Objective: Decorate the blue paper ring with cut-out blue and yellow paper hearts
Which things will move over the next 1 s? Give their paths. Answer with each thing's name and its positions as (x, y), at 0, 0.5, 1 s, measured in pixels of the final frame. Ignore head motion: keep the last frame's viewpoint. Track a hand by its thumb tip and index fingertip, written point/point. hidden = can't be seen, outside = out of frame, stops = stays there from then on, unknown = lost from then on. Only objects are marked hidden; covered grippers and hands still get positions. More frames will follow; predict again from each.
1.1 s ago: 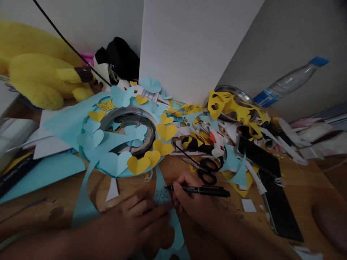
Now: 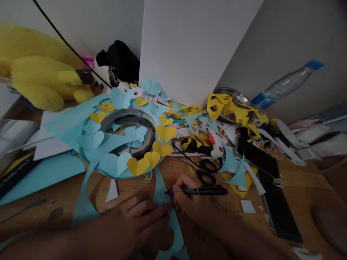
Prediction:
black marker pen: (197, 191) (202, 193) (188, 214)
blue paper sheet with cut-out holes: (164, 209) (162, 204) (162, 227)
left hand: outside/(170, 217) outside/(170, 214) (159, 253)/(168, 206)
right hand: (175, 186)/(180, 195) (178, 185)/(177, 188) (191, 203)/(178, 206)

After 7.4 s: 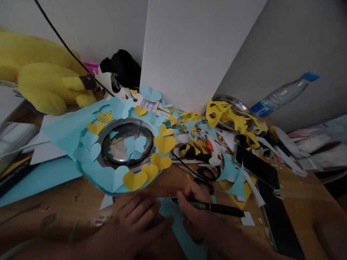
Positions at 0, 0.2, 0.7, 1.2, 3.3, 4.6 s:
black marker pen: (208, 207) (205, 205) (205, 205) (205, 205) (195, 242) (203, 213)
blue paper sheet with cut-out holes: (180, 224) (178, 223) (178, 224) (178, 224) (178, 210) (192, 194)
left hand: outside/(171, 222) (141, 257)/(172, 221) (146, 259)/(172, 220) (147, 258)/(172, 220) (147, 254)/(170, 216) outside/(161, 235)
right hand: (177, 192)/(187, 202) (177, 192)/(189, 204) (177, 192)/(188, 202) (178, 191)/(189, 202) (186, 231)/(181, 226) (174, 200)/(187, 210)

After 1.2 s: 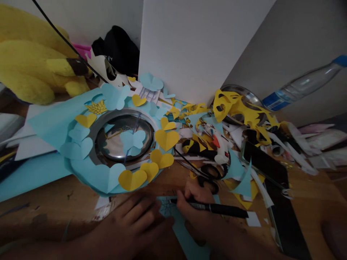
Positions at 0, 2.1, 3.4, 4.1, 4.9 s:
black marker pen: (210, 207) (199, 250) (208, 216) stops
blue paper sheet with cut-out holes: (179, 225) (179, 211) (194, 193) (196, 191) (197, 189)
left hand: outside/(173, 221) (145, 255)/(170, 216) outside/(160, 236) outside/(159, 234) outside/(158, 241)
right hand: (180, 191)/(192, 204) (189, 238)/(182, 229) (175, 200)/(189, 212) (175, 199)/(189, 211) (176, 194)/(190, 207)

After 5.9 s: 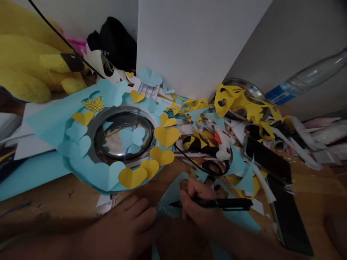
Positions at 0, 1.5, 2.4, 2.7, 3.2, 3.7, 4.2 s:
black marker pen: (211, 204) (210, 237) (219, 228) (222, 225) (211, 210) stops
blue paper sheet with cut-out holes: (198, 186) (180, 213) (190, 188) (191, 180) (190, 178) stops
left hand: outside/(160, 235) outside outside/(173, 254) outside/(177, 241) (147, 254)/(178, 234) stops
right hand: (178, 192)/(192, 204) (209, 250)/(199, 245) unknown

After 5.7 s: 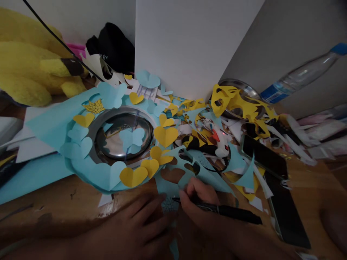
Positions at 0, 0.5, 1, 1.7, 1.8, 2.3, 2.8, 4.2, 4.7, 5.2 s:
black marker pen: (217, 209) (215, 215) (214, 213) (201, 187) (213, 198) (214, 207) (210, 206) (211, 207) (211, 207) (221, 215)
blue paper sheet with cut-out holes: (190, 175) (189, 172) (187, 183) (183, 209) (183, 198) (186, 179) (185, 178) (185, 178) (185, 179) (186, 182)
left hand: (149, 249)/(182, 232) (142, 254)/(172, 210) outside/(176, 223) outside/(173, 224) outside/(171, 222) outside/(172, 219) (148, 258)/(171, 218) (146, 256)/(172, 219) (145, 253)/(172, 218) (148, 254)/(172, 226)
right hand: (180, 191)/(193, 202) (179, 192)/(184, 196) (176, 190)/(181, 195) (167, 185)/(175, 190) (172, 188)/(181, 195) (179, 193)/(190, 199) (180, 195)/(193, 204) (181, 194)/(193, 203) (182, 197)/(194, 205) (184, 197)/(197, 209)

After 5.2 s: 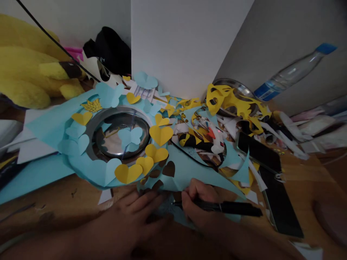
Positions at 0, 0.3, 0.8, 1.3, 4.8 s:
black marker pen: (217, 207) (207, 204) (205, 204) (205, 202) (206, 205)
left hand: (148, 247)/(171, 220) (156, 251)/(162, 228) (156, 252)/(163, 225) (157, 250)/(169, 222) outside/(171, 223)
right hand: (182, 192)/(195, 202) (177, 195)/(188, 203) (178, 196)/(185, 201) (177, 192)/(188, 200) (178, 199)/(185, 204)

